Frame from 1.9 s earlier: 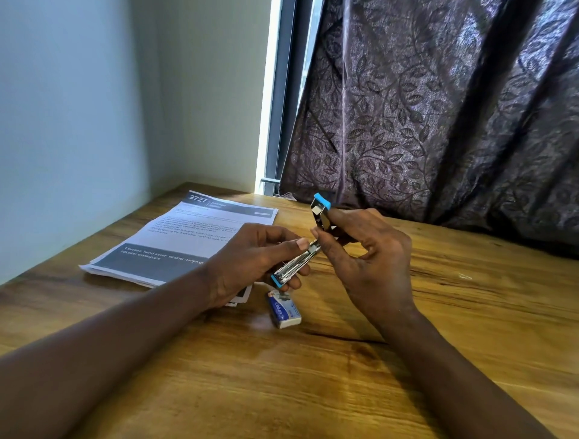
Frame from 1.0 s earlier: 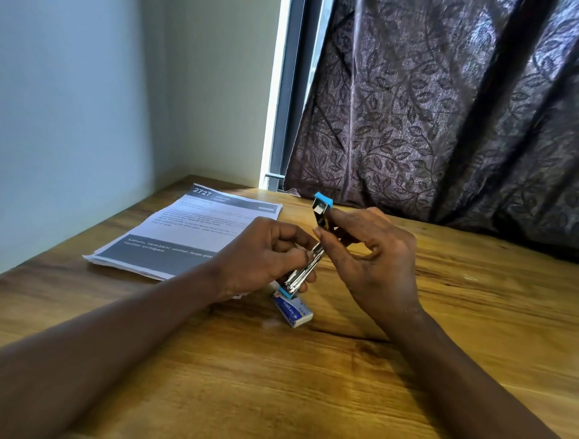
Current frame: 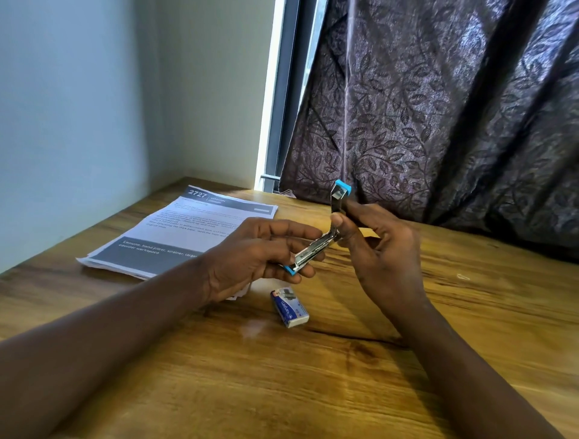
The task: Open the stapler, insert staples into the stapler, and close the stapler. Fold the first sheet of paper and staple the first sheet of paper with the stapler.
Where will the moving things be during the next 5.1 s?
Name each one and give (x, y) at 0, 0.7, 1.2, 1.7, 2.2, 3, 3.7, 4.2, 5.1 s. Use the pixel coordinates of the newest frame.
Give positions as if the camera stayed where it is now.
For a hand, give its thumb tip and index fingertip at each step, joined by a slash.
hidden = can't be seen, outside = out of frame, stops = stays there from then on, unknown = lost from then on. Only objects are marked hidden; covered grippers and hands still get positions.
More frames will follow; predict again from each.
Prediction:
metal stapler with blue tips: (332, 235) (323, 249) (324, 248) (329, 248) (308, 233) (308, 231) (310, 244) (327, 260) (339, 260)
small blue and white staple box: (289, 307) (289, 307) (289, 307) (289, 307) (289, 307) (289, 307) (289, 307) (289, 307) (312, 297)
left hand: (295, 259)/(317, 238) (287, 261)/(319, 224) (283, 252)/(308, 220) (285, 240)/(304, 220) (291, 225)/(303, 220) (296, 248)/(307, 210) (297, 244)/(297, 219) (292, 257)/(291, 244) (326, 315)/(338, 273)
right hand: (336, 214)/(343, 190) (327, 235)/(325, 217) (324, 242)/(328, 231) (317, 244)/(320, 238) (318, 227)/(305, 216) (315, 238)/(316, 219) (300, 253)/(305, 239) (311, 262)/(331, 260) (323, 261)/(345, 254)

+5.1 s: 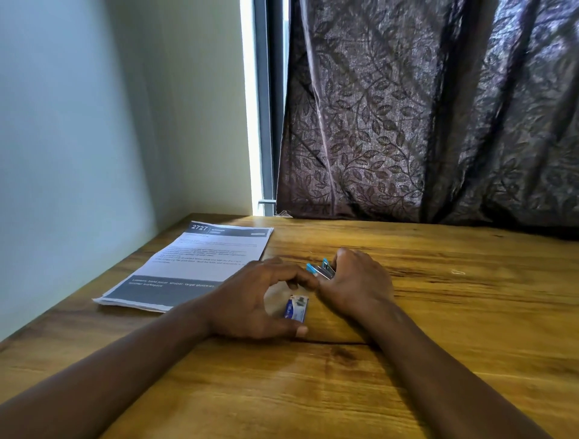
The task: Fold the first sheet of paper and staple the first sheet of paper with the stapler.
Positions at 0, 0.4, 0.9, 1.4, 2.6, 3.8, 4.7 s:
metal stapler with blue tips: (323, 271) (327, 275) (331, 281) (331, 281) (331, 281) (331, 281) hidden
printed paper sheet numbered 2727: (199, 262) (199, 262) (218, 262) (217, 263) (228, 211) (341, 188) (450, 307)
left hand: (306, 324)/(315, 284) (206, 235)/(184, 225) (177, 240)/(164, 231) (175, 224)/(168, 232) (169, 198)/(176, 201) (270, 189)/(270, 166) (373, 286)/(374, 280)
right hand: (309, 274)/(332, 265) (249, 277)/(256, 251) (216, 275)/(228, 257) (216, 273)/(229, 256) (258, 219)/(275, 200) (403, 195)/(408, 166) (488, 284)/(499, 254)

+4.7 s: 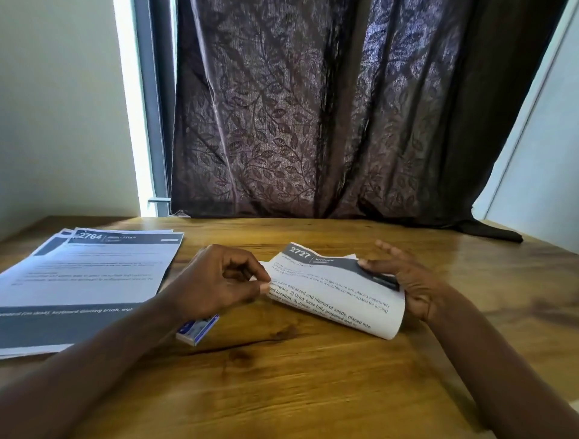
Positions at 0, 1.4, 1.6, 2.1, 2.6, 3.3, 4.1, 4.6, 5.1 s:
printed paper sheet numbered 2727: (333, 291) (302, 305) (309, 308) (322, 316) (321, 311) (307, 302) (317, 307) (307, 301) (309, 304)
left hand: (268, 284)/(269, 278) (250, 263)/(256, 242) (253, 266)/(265, 252) (262, 281)/(269, 269) (264, 276)/(271, 266) (257, 273)/(272, 267) (307, 292)/(288, 287) (305, 298)/(288, 292) (302, 294)/(288, 287)
right hand: (357, 270)/(366, 243) (336, 270)/(327, 237) (339, 276)/(330, 257) (343, 277)/(340, 278) (342, 273)/(339, 273) (329, 272)/(327, 272) (332, 274)/(331, 275) (305, 297)/(297, 287) (303, 319)/(306, 283)

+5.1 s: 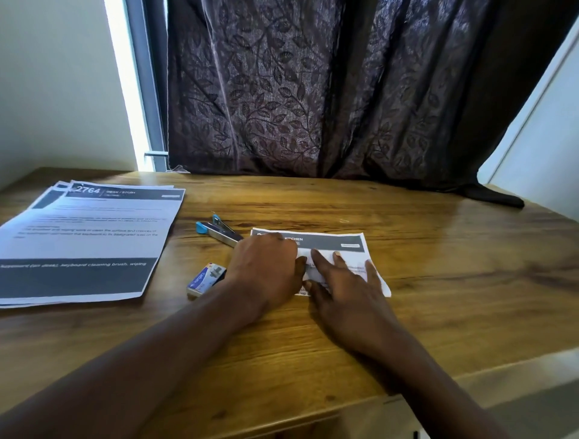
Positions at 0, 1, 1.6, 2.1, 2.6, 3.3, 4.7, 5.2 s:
metal stapler with blue tips: (220, 233) (220, 233) (220, 233) (220, 233) (228, 236) (207, 201) (222, 220) (223, 224)
printed paper sheet numbered 2727: (315, 262) (307, 255) (308, 259) (304, 257) (317, 261) (294, 259) stops
left hand: (308, 253)/(294, 246) (334, 277)/(330, 256) (277, 302)/(275, 277) (231, 243)/(243, 233) (231, 239)/(243, 222) (202, 200)/(209, 190) (220, 218)/(222, 204) (222, 222)/(223, 208)
right hand: (309, 277)/(313, 242) (321, 251)/(310, 235) (325, 247)/(315, 233) (301, 221)/(300, 209) (262, 223)/(275, 221) (247, 220)/(243, 216) (239, 220)/(242, 209) (236, 230)/(237, 215)

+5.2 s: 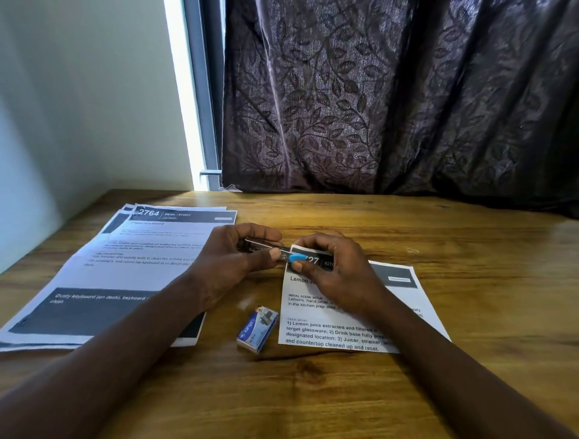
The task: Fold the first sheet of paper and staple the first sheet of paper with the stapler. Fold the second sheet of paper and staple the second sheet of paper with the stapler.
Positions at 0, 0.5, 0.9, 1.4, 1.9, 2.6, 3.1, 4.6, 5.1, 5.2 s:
metal stapler with blue tips: (276, 251) (255, 241) (268, 255) stops
printed paper sheet numbered 2727: (357, 303) (361, 300) (361, 299) (353, 283) (338, 211) (341, 217) stops
printed paper sheet numbered 2764: (140, 267) (140, 267) (140, 267) (140, 267) (140, 267) (140, 267) (140, 267) (151, 260) (147, 247) (147, 237)
left hand: (278, 256)/(278, 239) (264, 248)/(257, 220) (281, 251)/(272, 228) (300, 248)/(299, 249) (296, 180)/(297, 185) (303, 204)/(292, 203) (266, 218)/(256, 215) (107, 236)/(88, 222) (80, 200)/(78, 216) (78, 192)/(75, 207)
right hand: (292, 265)/(293, 247) (310, 251)/(300, 243) (306, 249)/(304, 251) (333, 225)/(334, 202) (367, 259)/(391, 240) (367, 256)/(401, 236) (364, 257)/(395, 235) (177, 279)/(185, 251) (180, 278)/(187, 248) (182, 271)/(189, 236)

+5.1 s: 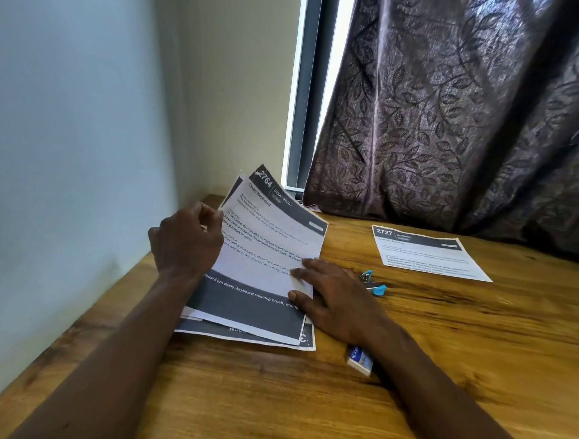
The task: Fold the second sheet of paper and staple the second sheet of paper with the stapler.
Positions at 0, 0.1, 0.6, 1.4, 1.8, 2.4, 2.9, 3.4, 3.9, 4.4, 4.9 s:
printed paper sheet numbered 2764: (261, 256) (264, 248) (269, 248) (303, 251) (313, 259) (407, 245) (474, 337) (464, 349) (467, 342) (464, 344) (471, 343)
left hand: (218, 209)/(214, 222) (220, 202)/(216, 214) (219, 207)/(208, 191) (256, 218)/(247, 213) (271, 242)/(263, 200) (350, 268)/(352, 260) (443, 356)/(447, 339) (463, 393)/(460, 360) (521, 391)/(509, 389) (434, 362)/(423, 361) (483, 370)/(464, 333)
right hand: (290, 290)/(290, 263) (294, 284)/(296, 252) (324, 257)/(329, 232) (359, 240)/(355, 227) (368, 243)/(370, 226) (514, 288)/(508, 276) (578, 409)/(527, 368) (499, 358)/(481, 319) (497, 354)/(485, 318) (496, 354)/(483, 319) (496, 386)/(490, 345)

